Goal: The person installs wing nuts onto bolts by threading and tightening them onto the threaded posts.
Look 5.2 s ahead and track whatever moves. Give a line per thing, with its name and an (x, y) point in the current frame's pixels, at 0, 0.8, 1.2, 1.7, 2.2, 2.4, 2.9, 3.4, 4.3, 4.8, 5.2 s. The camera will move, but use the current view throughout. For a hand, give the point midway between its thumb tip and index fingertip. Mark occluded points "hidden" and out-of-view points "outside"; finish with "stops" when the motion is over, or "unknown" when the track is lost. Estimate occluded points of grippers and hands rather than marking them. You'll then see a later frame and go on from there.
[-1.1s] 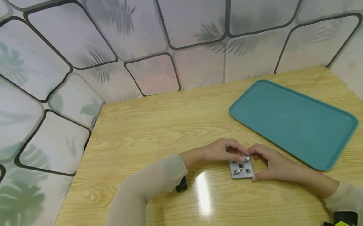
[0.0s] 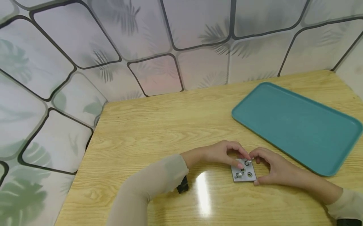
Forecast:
left hand: (245, 163) (245, 155) (244, 162) (248, 161) (244, 157) (245, 158) (247, 163) (246, 158) (245, 159) (247, 163) (243, 156)

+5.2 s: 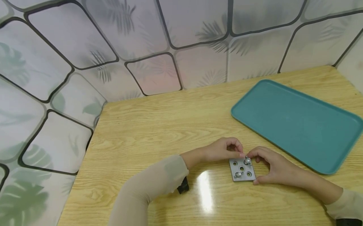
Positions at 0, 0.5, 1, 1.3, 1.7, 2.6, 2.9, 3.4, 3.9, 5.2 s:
left hand: (243, 155) (246, 163) (244, 156) (245, 157) (247, 161) (246, 162) (245, 155) (245, 157) (246, 156) (243, 152)

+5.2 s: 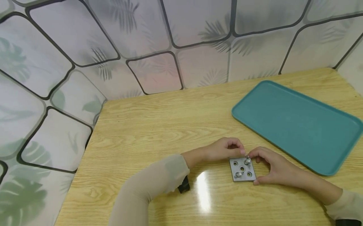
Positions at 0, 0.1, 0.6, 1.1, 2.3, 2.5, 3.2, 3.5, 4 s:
left hand: (244, 153) (244, 153) (247, 160) (244, 156) (248, 159) (248, 162) (247, 160) stops

